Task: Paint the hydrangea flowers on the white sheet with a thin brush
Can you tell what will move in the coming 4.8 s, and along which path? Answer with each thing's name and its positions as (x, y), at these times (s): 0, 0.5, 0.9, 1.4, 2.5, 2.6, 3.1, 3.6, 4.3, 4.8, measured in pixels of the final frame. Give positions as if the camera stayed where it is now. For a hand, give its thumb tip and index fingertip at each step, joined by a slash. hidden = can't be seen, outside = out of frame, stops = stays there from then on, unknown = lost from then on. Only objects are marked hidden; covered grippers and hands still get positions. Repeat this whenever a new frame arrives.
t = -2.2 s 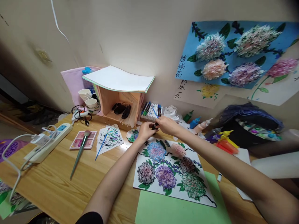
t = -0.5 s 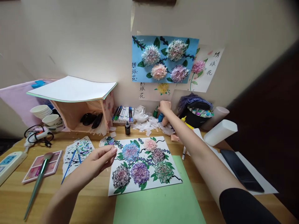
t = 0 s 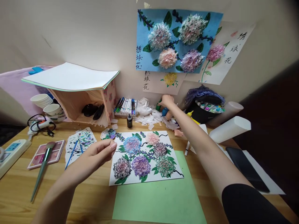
green paint bottle: (159, 106) (132, 125) (87, 136) (103, 127) (103, 128) (103, 128) (104, 124) (131, 117) (163, 119) (166, 120)
left hand: (119, 146)/(108, 156) (120, 135)/(129, 144) (85, 134)/(88, 134) (104, 132)/(102, 128) (102, 132)/(103, 130) (102, 132)/(103, 130) (103, 130)/(103, 124) (115, 127)/(114, 119) (168, 119)/(165, 119) (170, 121)/(167, 120)
right hand: (158, 104)/(161, 101) (136, 128)/(136, 129) (105, 135)/(97, 135) (101, 135)/(100, 132) (103, 133)/(103, 133) (103, 133)/(103, 134) (101, 132)/(101, 128) (129, 116)/(129, 115) (187, 122)/(191, 113) (189, 110)/(187, 107)

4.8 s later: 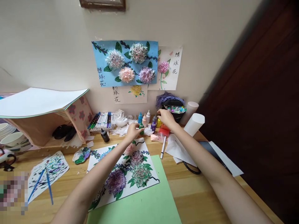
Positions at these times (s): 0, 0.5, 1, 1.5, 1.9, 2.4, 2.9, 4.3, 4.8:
gray paint bottle: hidden (156, 116) (144, 110) (58, 148) (68, 150) (73, 150) (73, 150) (141, 119) (157, 106)
left hand: (143, 129)/(142, 128) (144, 129)/(142, 127) (130, 121)/(138, 127) (57, 147)/(62, 148) (67, 156)/(67, 149) (69, 155)/(72, 149) (70, 155)/(73, 149) (145, 125)/(146, 122) (159, 112)/(156, 104)
right hand: (158, 116)/(157, 114) (153, 117)/(154, 114) (143, 114)/(142, 107) (84, 151)/(74, 147) (66, 159)/(66, 156) (72, 156)/(72, 156) (72, 156)/(74, 156) (144, 126)/(143, 122) (158, 113)/(157, 105)

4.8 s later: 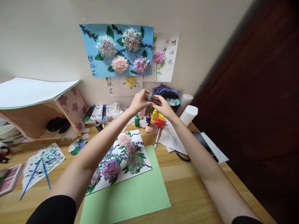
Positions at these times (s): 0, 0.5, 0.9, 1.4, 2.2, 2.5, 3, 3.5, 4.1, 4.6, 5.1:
thin blue paintbrush: (46, 174) (46, 174) (46, 174) (46, 174) (39, 181) (36, 181) (30, 189) (104, 146) (88, 165) (81, 174) (82, 171)
gray paint bottle: (151, 98) (150, 96) (146, 106) (146, 114) hidden hidden hidden (146, 117) stops
small flower-shaped paint palette: (77, 147) (77, 147) (77, 147) (77, 147) (77, 147) (77, 147) (77, 147) (79, 150) (70, 159) (82, 164) (84, 164)
left hand: (153, 104)/(150, 96) (142, 102)/(137, 87) (71, 125)/(68, 119) unknown
right hand: (152, 105)/(151, 96) (149, 98)/(149, 95) (147, 109)/(146, 104) (148, 114)/(148, 110) (48, 187)/(56, 183) (44, 192)/(52, 187) (33, 196)/(40, 194) (114, 142)/(105, 142) (99, 159)/(94, 160) (89, 172)/(80, 176) (90, 170)/(81, 173)

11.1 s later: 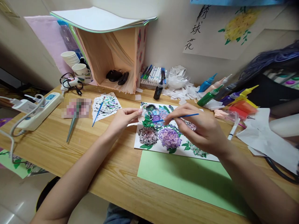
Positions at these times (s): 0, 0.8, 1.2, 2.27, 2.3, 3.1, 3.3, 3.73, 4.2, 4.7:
thin blue paintbrush: (174, 118) (186, 114) (183, 114) (188, 103) (194, 99) (183, 105) (171, 111) (174, 110) (161, 114) (156, 116)
small flower-shaped paint palette: (150, 114) (150, 115) (150, 114) (147, 112) (145, 111) (136, 107) (138, 108) (138, 108) (126, 102) (128, 103)
left hand: (145, 111)/(145, 111) (144, 111)/(145, 112) (144, 111)/(145, 112) (141, 108)/(141, 109) (140, 107)/(140, 108) (130, 103)/(130, 104) (132, 104)/(133, 105) (131, 104)/(132, 105) (122, 99)/(122, 100) (123, 99)/(124, 100)
right hand: (176, 122)/(165, 123) (188, 113)/(177, 116) (185, 115)/(176, 118) (195, 99)/(186, 101) (201, 95)/(192, 96) (190, 105)/(177, 105) (176, 111)/(166, 110) (180, 107)/(172, 109) (160, 114)/(155, 117) (157, 116)/(153, 119)

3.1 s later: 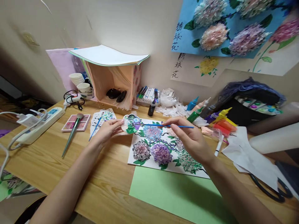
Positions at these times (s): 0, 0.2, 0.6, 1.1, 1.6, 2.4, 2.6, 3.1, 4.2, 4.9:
thin blue paintbrush: (167, 126) (159, 130) (161, 129) (152, 132) stops
small flower-shaped paint palette: (132, 124) (133, 125) (133, 125) (123, 119) stops
left hand: (127, 121)/(127, 121) (128, 122)/(129, 122) (127, 121)/(128, 122) (119, 117)/(119, 117) stops
right hand: (172, 127)/(163, 125) (162, 130)/(155, 129) (166, 127)/(160, 128) (151, 132)/(147, 134) stops

